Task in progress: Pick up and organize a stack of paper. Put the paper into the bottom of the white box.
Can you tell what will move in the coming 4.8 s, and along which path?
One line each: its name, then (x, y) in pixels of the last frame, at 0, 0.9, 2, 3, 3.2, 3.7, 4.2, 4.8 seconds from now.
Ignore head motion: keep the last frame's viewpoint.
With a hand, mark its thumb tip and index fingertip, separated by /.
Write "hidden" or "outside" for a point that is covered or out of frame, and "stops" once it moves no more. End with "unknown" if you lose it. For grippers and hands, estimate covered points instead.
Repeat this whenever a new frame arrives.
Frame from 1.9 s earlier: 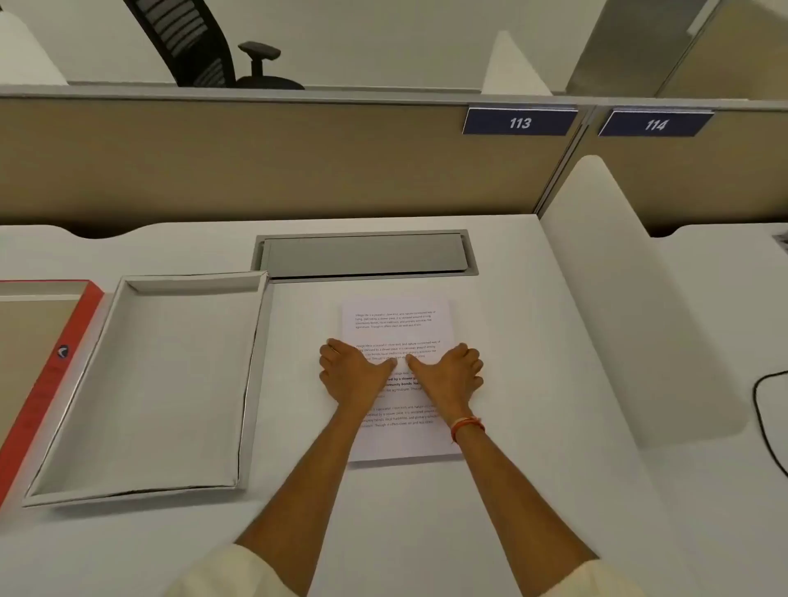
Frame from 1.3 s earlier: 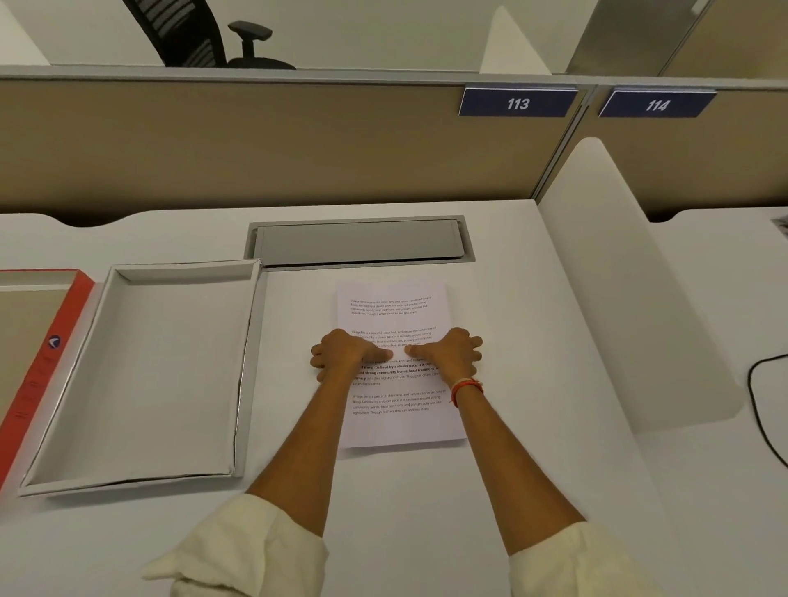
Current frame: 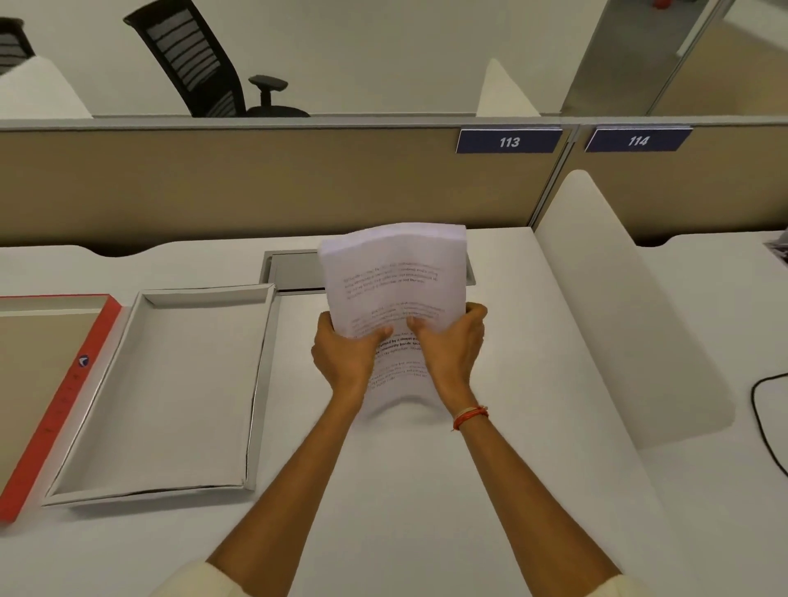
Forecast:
stack of printed white paper: (396, 320) (409, 342) (404, 324) (288, 363) (242, 368) (179, 379) stops
left hand: (392, 322)/(350, 312) (396, 347)/(343, 324) (389, 321)/(353, 317) (269, 350)/(238, 348) (222, 353)/(192, 354) (162, 365)/(133, 361) (159, 369)/(138, 364) (162, 370)/(143, 363)
right hand: (407, 318)/(456, 310) (414, 352)/(473, 328) (412, 325)/(459, 315) (292, 352)/(341, 333) (246, 357)/(297, 336) (184, 368)/(238, 344) (205, 377)/(229, 358) (217, 374)/(238, 354)

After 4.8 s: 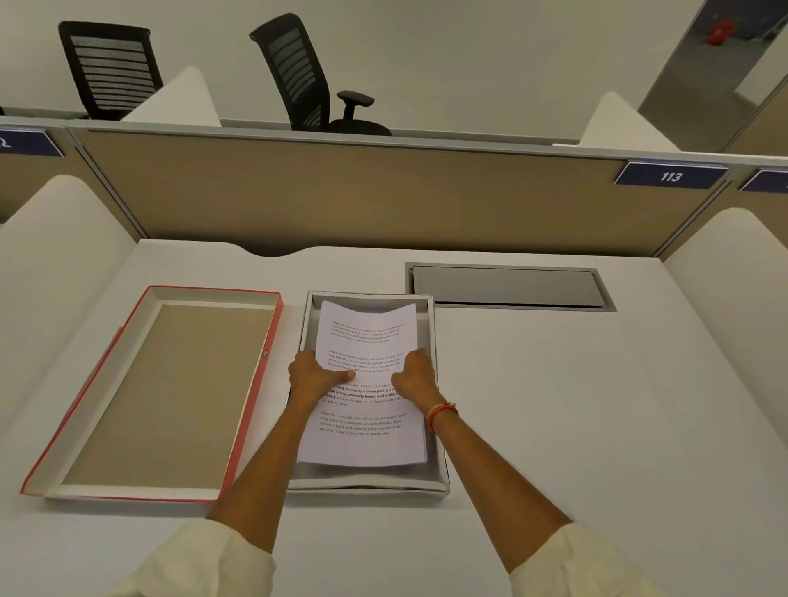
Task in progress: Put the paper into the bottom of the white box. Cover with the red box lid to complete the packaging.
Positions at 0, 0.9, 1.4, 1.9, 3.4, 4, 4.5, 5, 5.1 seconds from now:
left hand: (352, 371)/(332, 362) (356, 377)/(325, 364) (348, 378)/(326, 373) (349, 375)/(326, 366) (376, 425)/(366, 421) (377, 428)/(367, 425) (367, 424)/(368, 426) (205, 369)/(192, 359) (165, 376)/(148, 362)
right hand: (396, 379)/(409, 361) (403, 384)/(414, 367) (406, 386)/(408, 378) (405, 384)/(408, 376) (383, 310)/(375, 313) (382, 309)/(370, 314) (388, 309)/(373, 310) (324, 341)/(325, 319) (294, 368)/(302, 339)

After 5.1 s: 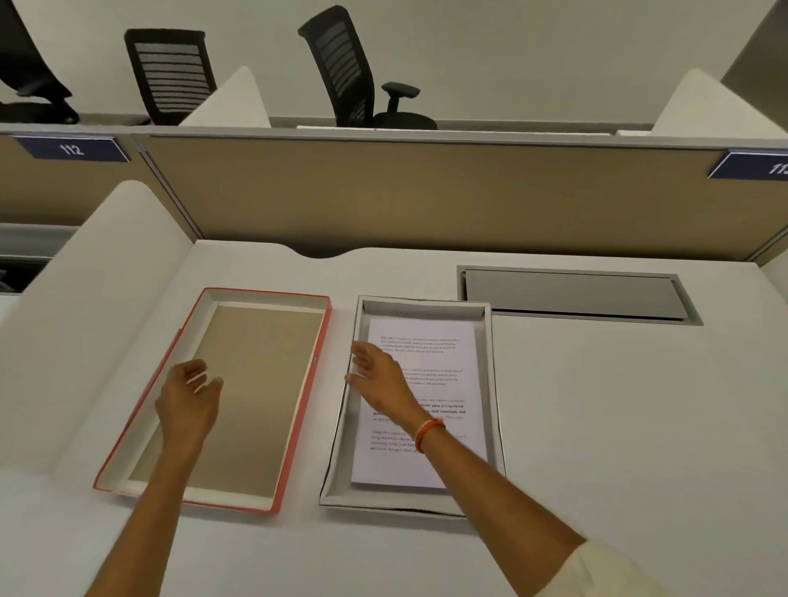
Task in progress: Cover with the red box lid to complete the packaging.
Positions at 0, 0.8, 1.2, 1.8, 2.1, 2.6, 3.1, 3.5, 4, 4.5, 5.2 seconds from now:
red box lid: (229, 394) (232, 394) (210, 379) (244, 379) (276, 369) (385, 379) (422, 396) (420, 401) stops
left hand: (223, 383)/(207, 367) (128, 430)/(130, 417) (95, 398)/(91, 373) (195, 382)/(191, 380) (193, 357)/(201, 342) (303, 366)/(318, 362) (354, 376)/(339, 353) (352, 381)/(339, 354) (384, 376)/(362, 338) (404, 384)/(385, 347) (402, 388)/(384, 353)
right hand: (348, 380)/(355, 348) (280, 448)/(288, 413) (250, 404)/(269, 379) (188, 355)/(195, 344) (278, 341)/(286, 325) (488, 340)/(458, 355) (505, 390)/(516, 382) (502, 396)/(509, 389) (467, 384)/(497, 352) (445, 390)/(471, 355) (444, 393)/(471, 358)

